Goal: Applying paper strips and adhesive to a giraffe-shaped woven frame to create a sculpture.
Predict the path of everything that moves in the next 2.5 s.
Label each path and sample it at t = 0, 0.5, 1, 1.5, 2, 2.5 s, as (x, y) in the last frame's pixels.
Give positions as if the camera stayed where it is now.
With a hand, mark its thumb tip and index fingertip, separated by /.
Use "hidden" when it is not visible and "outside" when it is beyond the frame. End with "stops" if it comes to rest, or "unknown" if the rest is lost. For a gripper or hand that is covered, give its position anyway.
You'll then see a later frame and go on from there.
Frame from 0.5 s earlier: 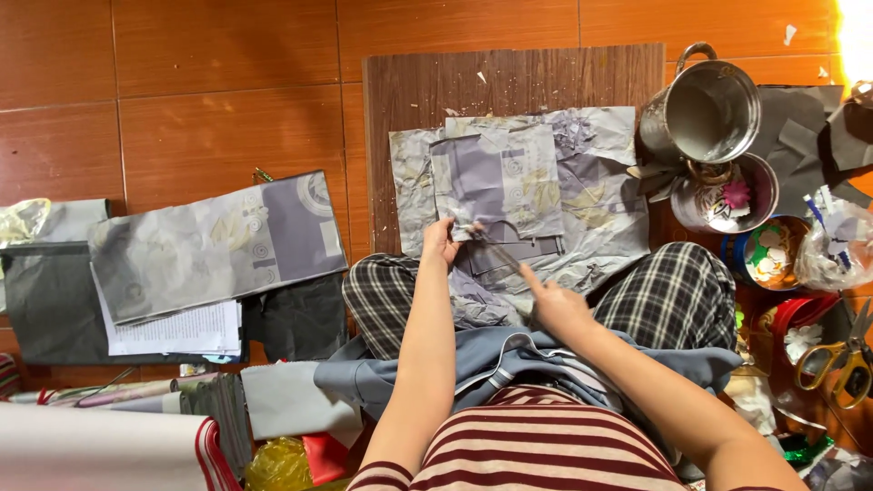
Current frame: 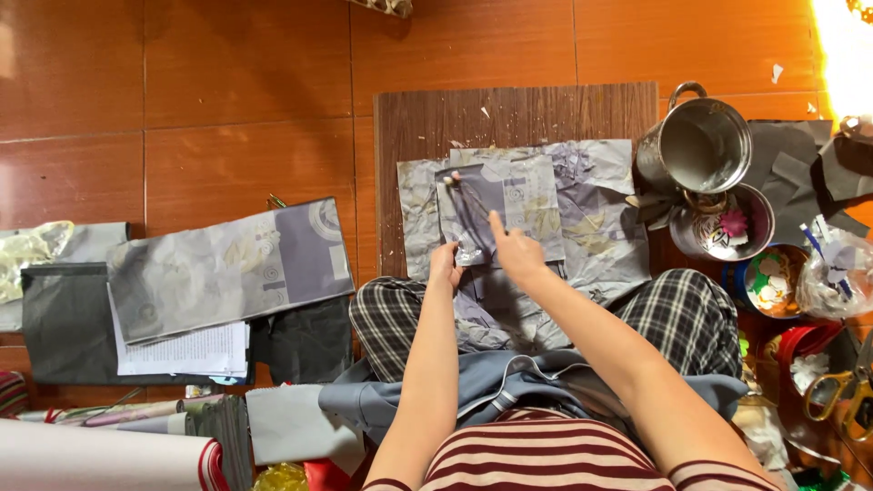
wooden glue brush stick: (477, 203) (506, 202) (540, 255) (503, 179) (538, 215) (597, 209)
right hand: (509, 245)/(495, 215) (539, 249)/(528, 219) (567, 282)/(559, 273) (520, 215)/(514, 208) (566, 239)/(562, 231) (620, 248)/(613, 241)

